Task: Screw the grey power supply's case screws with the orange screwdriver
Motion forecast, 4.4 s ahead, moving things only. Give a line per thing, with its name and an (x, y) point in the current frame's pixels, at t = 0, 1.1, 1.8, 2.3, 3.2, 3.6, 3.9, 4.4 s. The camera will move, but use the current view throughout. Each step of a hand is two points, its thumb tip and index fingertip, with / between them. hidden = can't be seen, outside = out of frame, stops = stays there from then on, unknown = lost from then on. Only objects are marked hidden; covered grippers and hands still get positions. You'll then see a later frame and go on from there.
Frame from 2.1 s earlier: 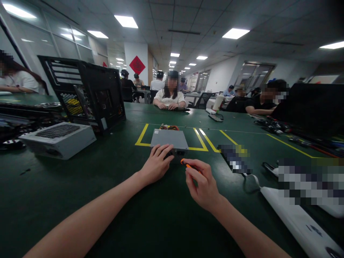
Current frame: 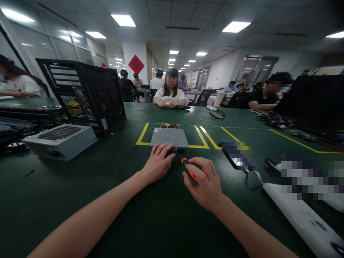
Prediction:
orange and black screwdriver: (188, 167) (190, 169) (186, 176) (191, 171) (192, 172) (190, 169) (191, 163) (190, 165)
left hand: (169, 161)/(176, 155) (171, 156)/(175, 151) (171, 157)/(175, 153) (171, 157)/(176, 154) (171, 154)/(175, 146) (174, 153)/(176, 146) stops
right hand: (188, 173)/(185, 166) (189, 175)/(188, 166) (182, 184)/(181, 184) (186, 177)/(187, 168) (187, 175)/(188, 170) (188, 174)/(191, 166) (191, 171)/(189, 163) (190, 172)/(187, 166)

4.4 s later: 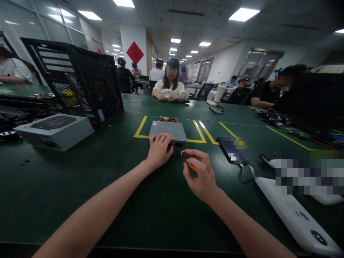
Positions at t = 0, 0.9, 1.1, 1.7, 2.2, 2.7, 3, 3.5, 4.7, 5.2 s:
orange and black screwdriver: (188, 159) (188, 160) (189, 160) (190, 159) (190, 162) (201, 163) (205, 166) (205, 161) hidden (199, 189)
left hand: (172, 146)/(175, 140) (172, 146)/(175, 140) (172, 146)/(174, 140) (172, 146)/(174, 140) (172, 145)/(174, 140) (163, 146)/(169, 140) (159, 167)/(163, 166) (158, 174)/(159, 174) (169, 177)/(172, 166) (166, 177)/(172, 168)
right hand: (187, 166)/(185, 160) (188, 164)/(186, 156) (188, 164)/(188, 154) (189, 163)/(190, 152) (187, 165)/(186, 155) (198, 160)/(204, 150) (198, 158)/(203, 150) (201, 157)/(201, 148) unknown

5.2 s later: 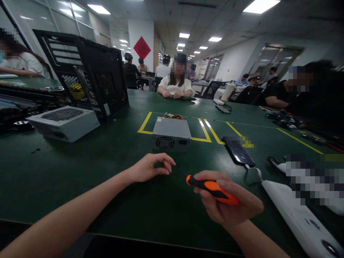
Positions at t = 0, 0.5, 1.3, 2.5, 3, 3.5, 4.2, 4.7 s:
orange and black screwdriver: (204, 187) (191, 182) (193, 169) (193, 168) (195, 167) (196, 167) (203, 158) (203, 157)
left hand: (170, 173)/(175, 165) (171, 168)/(180, 167) (185, 151)/(193, 145) (187, 154)/(191, 146) (187, 155)/(191, 146) (187, 155)/(191, 147) (186, 157)/(192, 155) (180, 153)/(189, 148)
right hand: (201, 190)/(219, 180) (189, 188)/(191, 180) (189, 184)/(187, 178) (190, 179)/(187, 172) (192, 178)/(189, 171) (190, 177)/(190, 170) (202, 166)/(202, 160) (202, 163)/(203, 158)

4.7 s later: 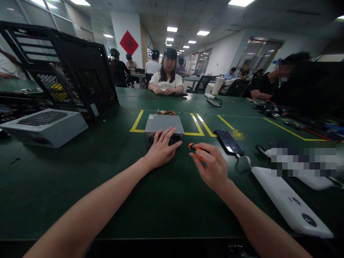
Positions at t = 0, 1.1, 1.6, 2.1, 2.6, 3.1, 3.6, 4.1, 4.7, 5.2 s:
orange and black screwdriver: (195, 150) (196, 149) (197, 149) (197, 148) (198, 148) (199, 148) (198, 148) (201, 150) (203, 150) (212, 140)
left hand: (173, 149)/(181, 143) (172, 148)/(181, 142) (173, 148)/(181, 141) (173, 148)/(181, 141) (172, 148)/(182, 141) (172, 147)/(182, 140) (172, 148)/(182, 140) (172, 148)/(182, 140) (172, 145)/(176, 142) (174, 147)/(179, 136)
right hand: (194, 156)/(194, 152) (197, 155)/(197, 150) (197, 153)/(198, 147) (198, 152)/(201, 144) (199, 152)/(203, 142) (199, 152)/(204, 141) (198, 152)/(203, 139) (201, 153)/(204, 142) (203, 154)/(205, 152) (195, 134)/(193, 114)

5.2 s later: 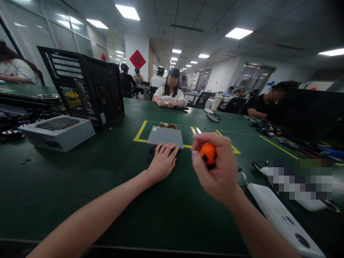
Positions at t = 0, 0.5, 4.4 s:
orange and black screwdriver: (208, 156) (189, 166) hidden
grey power supply with coloured cables: (165, 142) (160, 156) (163, 164)
left hand: (175, 159)/(180, 148) (163, 187)/(171, 170) (140, 162)/(135, 171)
right hand: (195, 149)/(193, 134) (180, 145)/(180, 151) unknown

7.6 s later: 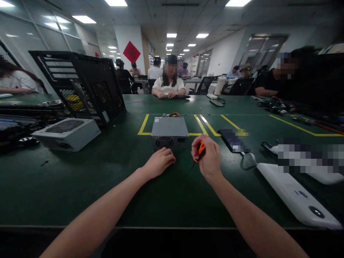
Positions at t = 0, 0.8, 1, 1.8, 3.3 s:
orange and black screwdriver: (199, 154) (216, 158) (220, 164) (220, 173) (204, 143)
small case screw: hidden hidden (184, 166) (185, 166) (179, 150)
left hand: (175, 162)/(176, 162) (178, 163)/(179, 161) (182, 165)/(182, 164) (184, 166)/(184, 167) (189, 174)/(195, 172)
right hand: (202, 134)/(193, 145) (240, 141)/(216, 159) (252, 149)/(224, 170) (248, 167)/(215, 182) (230, 129)/(210, 136)

